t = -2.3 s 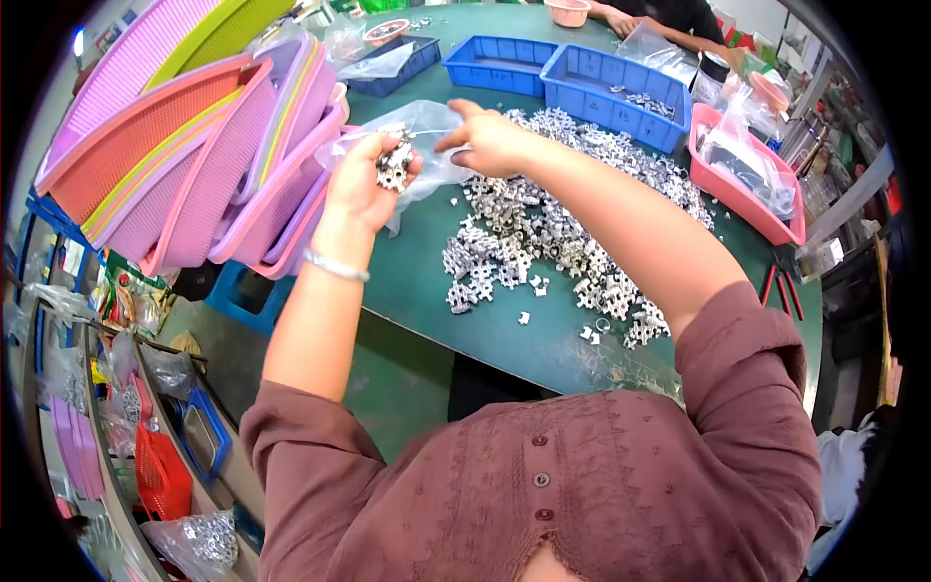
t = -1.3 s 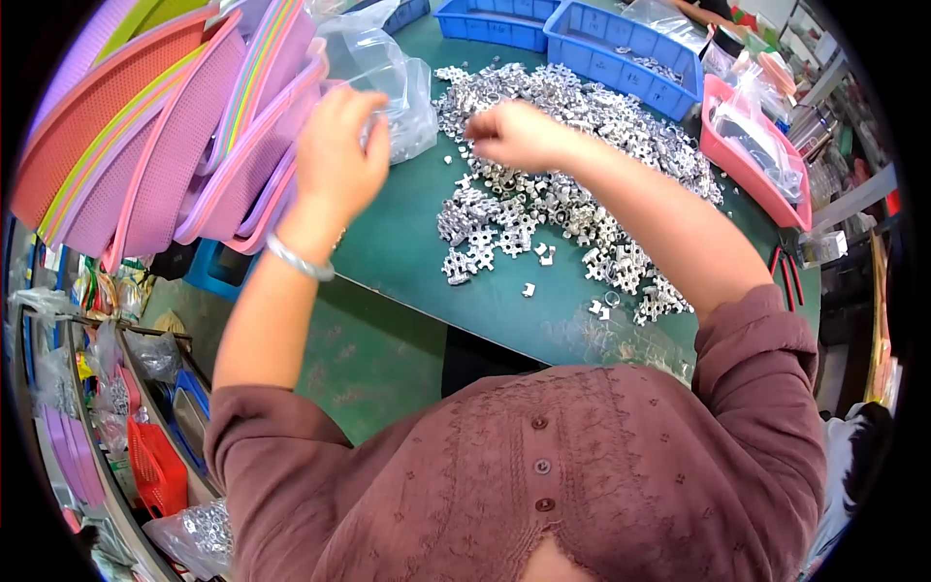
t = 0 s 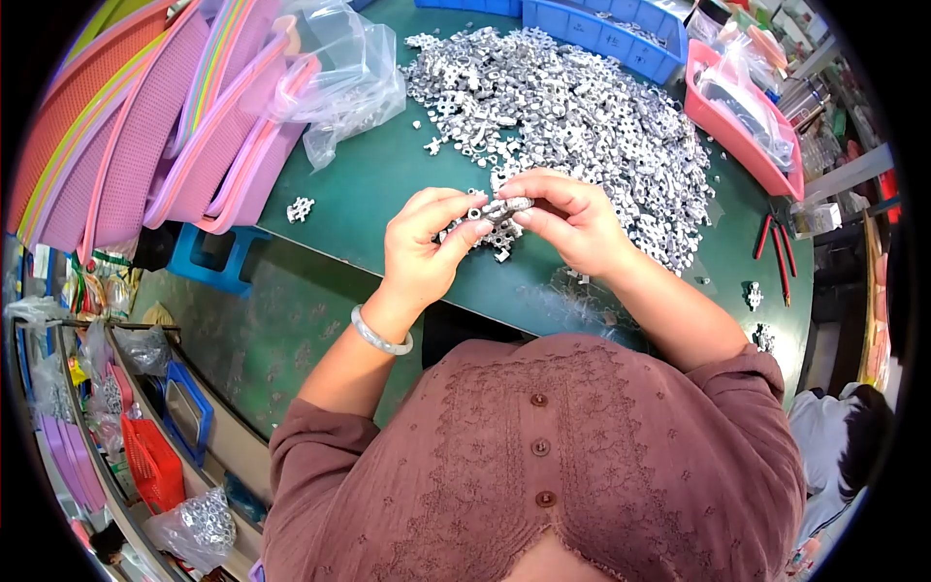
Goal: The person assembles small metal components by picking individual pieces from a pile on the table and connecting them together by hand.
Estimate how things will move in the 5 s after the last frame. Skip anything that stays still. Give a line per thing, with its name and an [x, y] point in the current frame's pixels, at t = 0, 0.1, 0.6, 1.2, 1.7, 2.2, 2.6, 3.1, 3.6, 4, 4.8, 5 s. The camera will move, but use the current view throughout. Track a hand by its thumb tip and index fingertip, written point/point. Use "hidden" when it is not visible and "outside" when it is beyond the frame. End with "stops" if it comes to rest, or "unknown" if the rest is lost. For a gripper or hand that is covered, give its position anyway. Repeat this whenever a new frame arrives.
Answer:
notched silver metal piece: [477, 217] [478, 220] [487, 225] [508, 228] [502, 234] [507, 239] [532, 264] [605, 307] [587, 296] [307, 219] [322, 208] [322, 208]
notched silver metal piece: [511, 207] [515, 211] [534, 214] [558, 238] [556, 237] [568, 244] [600, 258] [643, 285] [612, 266] hidden hidden hidden
left hand: [482, 228]/[483, 201] [482, 232]/[481, 203] [486, 239]/[483, 209] [500, 243]/[500, 219] [500, 250]/[494, 226] [503, 255]/[497, 233] [527, 261]/[538, 225] [615, 266]/[632, 262] [592, 255]/[608, 251] [314, 205]/[313, 212] [447, 211]/[435, 194] [451, 206]/[443, 191]
right hand: [522, 216]/[504, 198] [527, 218]/[509, 195] [548, 229]/[533, 199] [567, 240]/[555, 222] [566, 242]/[566, 227] [571, 251]/[573, 232] [618, 266]/[612, 249] [650, 299]/[670, 260] [651, 307]/[667, 272] [583, 265]/[580, 246] [512, 211]/[509, 203] [533, 217]/[528, 209]

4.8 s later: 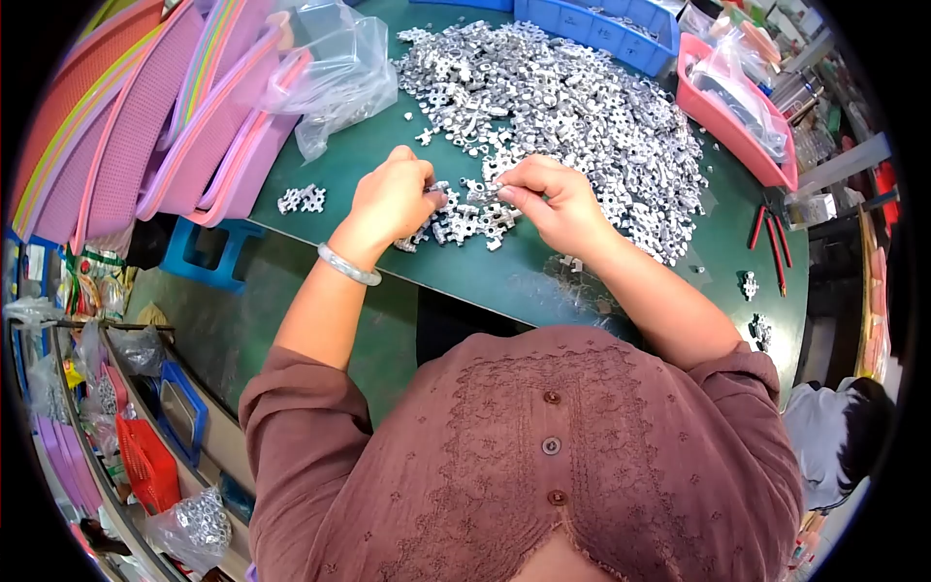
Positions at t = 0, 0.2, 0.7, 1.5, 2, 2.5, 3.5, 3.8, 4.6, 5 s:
notched silver metal piece: [436, 189] [443, 184] [509, 214] [559, 230] [562, 234] [563, 233] [434, 277] [381, 327] [370, 355] [365, 364]
notched silver metal piece: [495, 189] [506, 196] [552, 211] [582, 228] [583, 233] [583, 234] [556, 251] [548, 261] [539, 268] [535, 270]
left hand: [438, 199]/[426, 183] [442, 194]/[434, 179] [509, 224]/[512, 198] [545, 233]/[570, 178] [543, 230]/[576, 187] [544, 228]/[577, 179] [420, 278]/[424, 218] [373, 327]/[357, 280] [364, 354]/[341, 322] [363, 370]/[355, 346]
right hand: [503, 197]/[501, 190] [524, 201]/[519, 193] [570, 206]/[549, 196] [596, 222]/[574, 213] [597, 226]/[578, 219] [597, 227]/[578, 219] [568, 241]/[548, 238] [561, 252]/[539, 249] [551, 259]/[531, 255] [546, 259]/[526, 256]

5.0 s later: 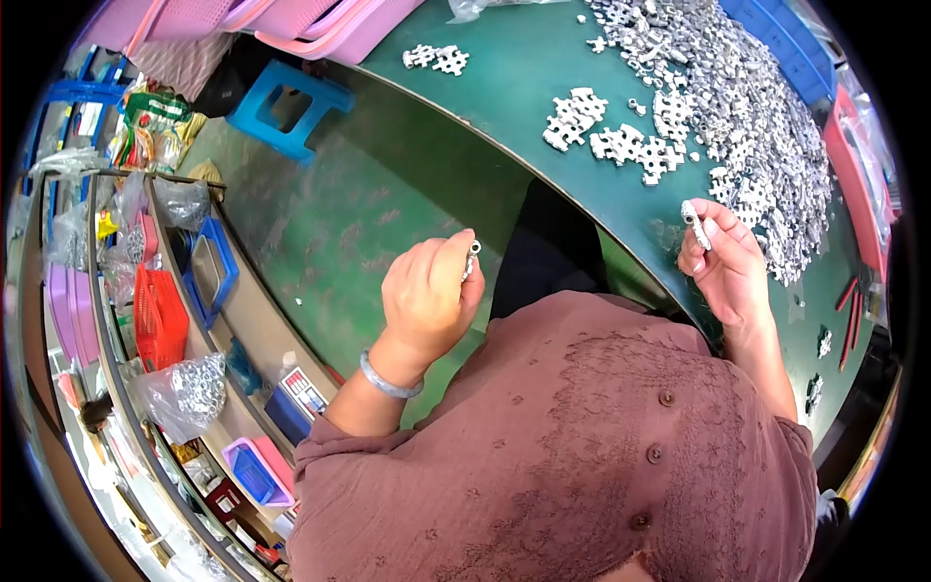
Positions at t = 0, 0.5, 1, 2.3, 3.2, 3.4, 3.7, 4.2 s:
notched silver metal piece: [471, 258] [449, 260] [428, 218] hidden hidden hidden hidden hidden
notched silver metal piece: [695, 226] [682, 223] [676, 220] [655, 227] [613, 213] hidden hidden hidden
notched silver metal piece: hidden hidden hidden [674, 158] [684, 196] [674, 225] [675, 233] [673, 235]
left hand: [463, 264]/[470, 231] [441, 269]/[445, 243] [428, 221]/[424, 195] [644, 229]/[646, 217] [651, 224]/[649, 180] [656, 235]/[661, 218] [649, 238]/[659, 223] [649, 241]/[657, 228]
right hand: [711, 219]/[691, 206] [699, 216]/[678, 204] [694, 215]/[675, 202] [677, 217]/[658, 200] [688, 213]/[702, 200] [675, 235]/[692, 222] [674, 243]/[693, 228] [673, 246]/[692, 230]

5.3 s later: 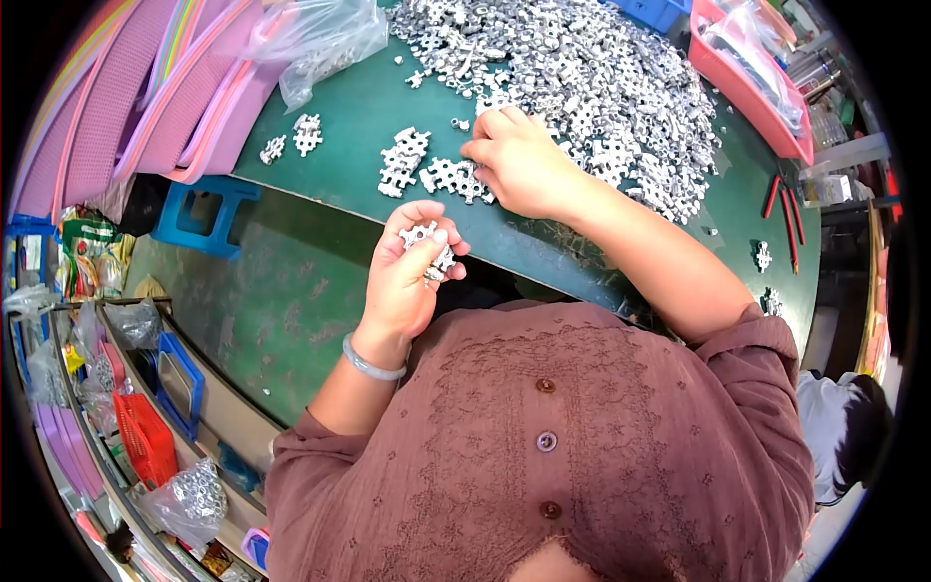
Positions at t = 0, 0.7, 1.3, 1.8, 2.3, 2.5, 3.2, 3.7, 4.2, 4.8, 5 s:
notched silver metal piece: [470, 179] [489, 212] [483, 223] [425, 259] hidden hidden hidden hidden hidden hidden hidden
notched silver metal piece: [438, 176] [438, 176] [438, 176] [439, 176] [458, 202] [465, 204] [403, 251] hidden hidden hidden hidden
notched silver metal piece: [412, 143] [412, 143] [412, 143] [412, 143] [412, 143] [412, 143] [408, 142] [434, 162] [455, 178] [408, 219] [397, 209]
notched silver metal piece: hidden hidden hidden hidden hidden hidden [390, 162] [390, 162] [390, 162] [453, 186] [451, 178]
left hand: [440, 234]/[438, 212] [474, 231]/[470, 217] [468, 240]/[462, 231] [413, 233]/[420, 209] [448, 228]/[436, 196] [452, 228]/[443, 201] [383, 239]/[393, 216] [419, 219]/[406, 182] [442, 221]/[426, 180] [441, 211]/[428, 182] [437, 201]/[429, 178]
right hand: [485, 168]/[478, 162] [511, 218]/[503, 201] [508, 234]/[500, 210] [456, 182]/[451, 155] [476, 205]/[482, 198] [475, 209]/[484, 196] [427, 156]/[412, 140] [457, 153]/[434, 148] [480, 165]/[455, 156] [478, 174]/[452, 165] [473, 170]/[448, 159]

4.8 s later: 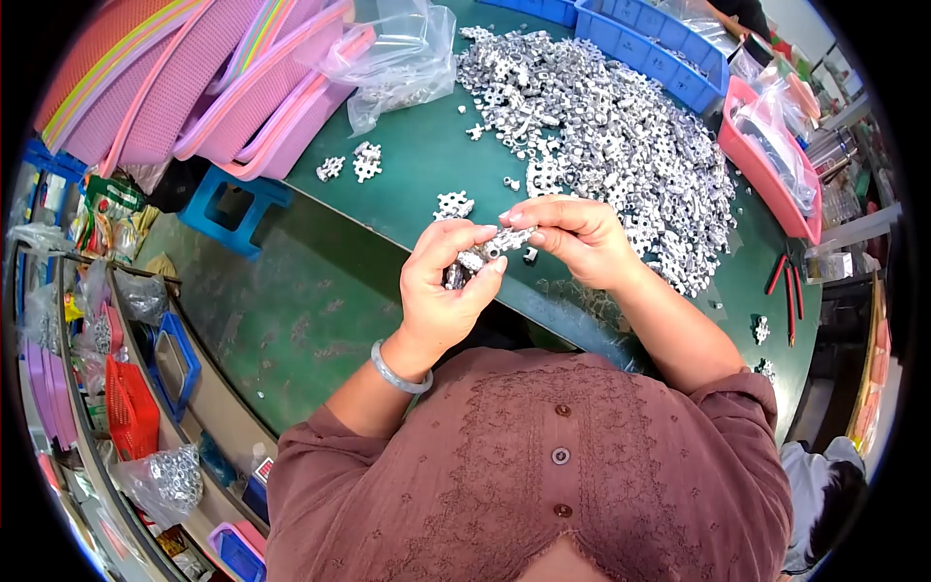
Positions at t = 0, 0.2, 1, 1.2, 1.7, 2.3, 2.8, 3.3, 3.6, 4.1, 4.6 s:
notched silver metal piece: hidden hidden [446, 224] [446, 224] [446, 224] [513, 268] [568, 288] [569, 287] [574, 288] [584, 292] [581, 296]
notched silver metal piece: [454, 205] [454, 205] [454, 205] [454, 205] [457, 208] [557, 262] [620, 285] [627, 277] [627, 276] [627, 288] [625, 301]
left hand: [495, 263]/[491, 236] [492, 253]/[489, 232] [399, 3]/[388, 15] [392, 3]/[375, 9] [453, 240]/[436, 207] [499, 272]/[501, 262] [553, 294]/[548, 265] [545, 288]/[550, 257] [547, 287]/[556, 255] [587, 307]/[591, 267] [591, 303]/[597, 290]
right hand: [531, 236]/[512, 224] [528, 232]/[508, 218] [536, 196]/[525, 187] [501, 212]/[490, 196] [474, 220]/[479, 210] [575, 266]/[567, 253] [630, 291]/[626, 278] [636, 287]/[634, 272] [635, 288]/[633, 272] [630, 300]/[632, 282] [630, 306]/[634, 287]

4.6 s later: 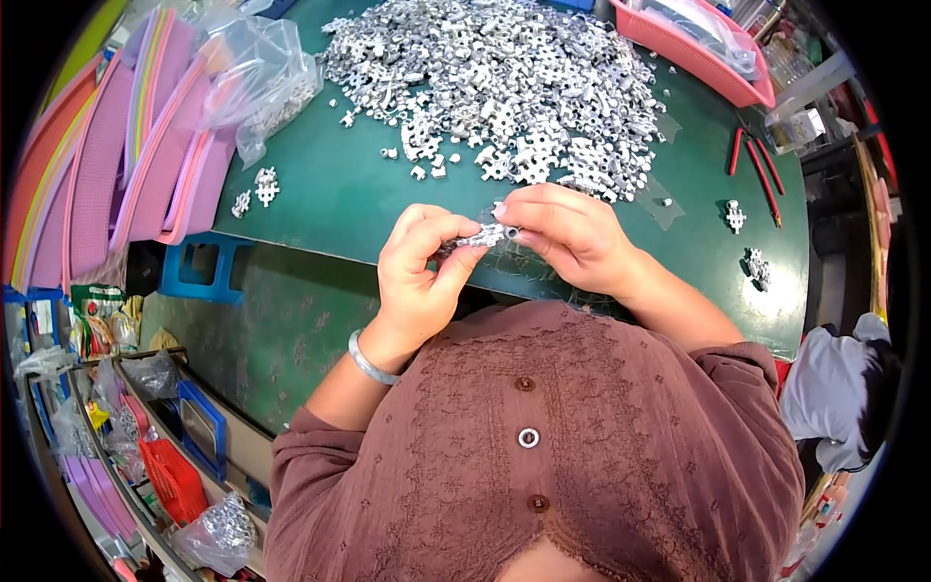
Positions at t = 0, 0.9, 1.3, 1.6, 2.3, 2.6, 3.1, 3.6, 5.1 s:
notched silver metal piece: hidden hidden hidden [454, 125] [413, 196] [402, 251] [434, 240] [509, 231] [263, 187]
notched silver metal piece: hidden hidden hidden hidden [488, 187] [463, 249] [482, 242] [568, 226] [599, 215]
left hand: [476, 247]/[472, 231] [217, 42]/[205, 44] [469, 132]/[454, 113] [466, 133]/[455, 125] [439, 211]/[420, 179] [426, 258]/[418, 248] [438, 248]/[444, 230] [498, 235]/[518, 215] [277, 193]/[251, 181]
right hand: [518, 236]/[505, 214] [532, 218]/[525, 202] [598, 166]/[591, 153] [509, 118]/[492, 96] [486, 203]/[466, 159] [467, 255]/[451, 222] [487, 248]/[469, 215] [569, 235]/[568, 196] [597, 225]/[593, 197]

